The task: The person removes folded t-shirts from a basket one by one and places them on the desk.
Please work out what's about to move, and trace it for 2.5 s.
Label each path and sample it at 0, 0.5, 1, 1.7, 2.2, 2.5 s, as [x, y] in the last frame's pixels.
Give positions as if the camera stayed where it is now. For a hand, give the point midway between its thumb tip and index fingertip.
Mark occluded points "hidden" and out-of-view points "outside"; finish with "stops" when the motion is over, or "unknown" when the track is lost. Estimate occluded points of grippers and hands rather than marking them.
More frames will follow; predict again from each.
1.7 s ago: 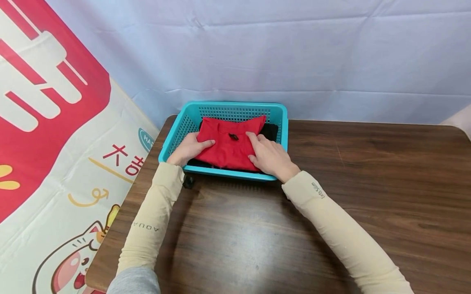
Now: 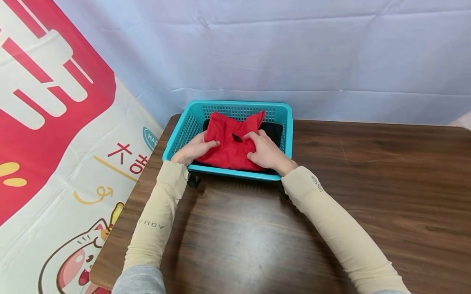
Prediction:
left hand: [225, 139] [226, 137] [225, 136] [222, 134] [218, 130] unknown
right hand: [251, 146] [250, 144] [250, 140] [251, 137] [254, 132] unknown

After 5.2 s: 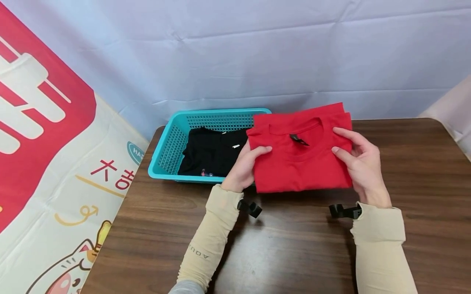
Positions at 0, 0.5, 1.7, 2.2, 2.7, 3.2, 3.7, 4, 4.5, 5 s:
folded red t-shirt: [301, 152] [318, 149] [329, 153] [323, 158] [318, 159] [316, 163] stops
left hand: [275, 140] [291, 145] [304, 160] [299, 163] [289, 164] [289, 164] [292, 165] stops
right hand: [338, 137] [358, 134] [363, 139] [355, 144] [350, 146] [345, 152] [348, 163] stops

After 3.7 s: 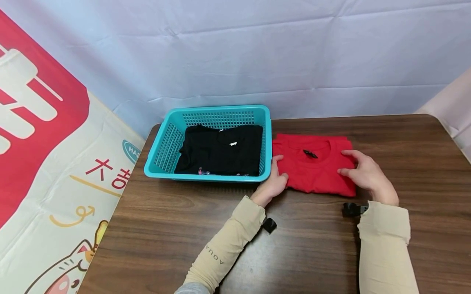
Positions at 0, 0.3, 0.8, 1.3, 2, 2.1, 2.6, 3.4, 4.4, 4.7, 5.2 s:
left hand: [290, 163] [291, 166] [290, 164] [289, 165] [289, 167] [289, 167] [292, 166] [324, 180] [265, 150] [237, 147] [204, 148]
right hand: [345, 161] [344, 162] [344, 159] [345, 159] [346, 160] [346, 160] [349, 156] [344, 139] [295, 145] [278, 146] [244, 154]

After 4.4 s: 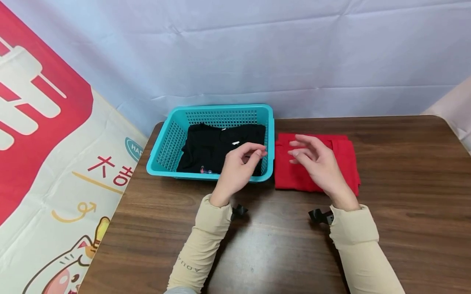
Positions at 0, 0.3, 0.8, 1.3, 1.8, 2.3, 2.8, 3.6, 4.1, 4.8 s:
left hand: [269, 150] [240, 146] [207, 147] [201, 149] [195, 145] [196, 143] [189, 141] [201, 141] [200, 147] [204, 147]
right hand: [299, 145] [282, 146] [247, 153] [251, 156] [250, 159] [241, 166] [239, 164] [243, 163] [244, 155] [244, 148]

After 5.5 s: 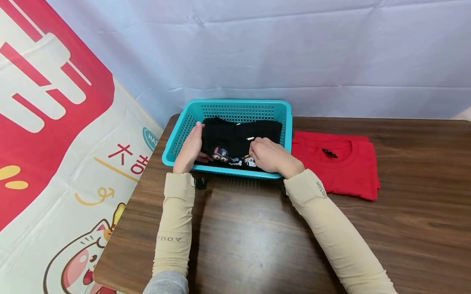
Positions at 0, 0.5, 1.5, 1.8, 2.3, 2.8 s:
left hand: [211, 126] [213, 138] [214, 137] [214, 136] [213, 138] [217, 139]
right hand: [257, 155] [252, 162] [267, 142] [262, 138] [256, 145] [258, 140]

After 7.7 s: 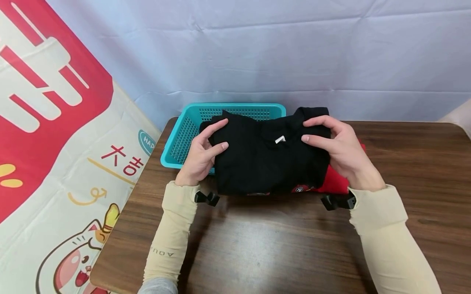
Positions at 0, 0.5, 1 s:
folded black t-shirt with print and white tag: [269, 154] [277, 167] [273, 188]
left hand: [232, 132] [233, 135] [232, 157]
right hand: [309, 131] [325, 141] [322, 156]

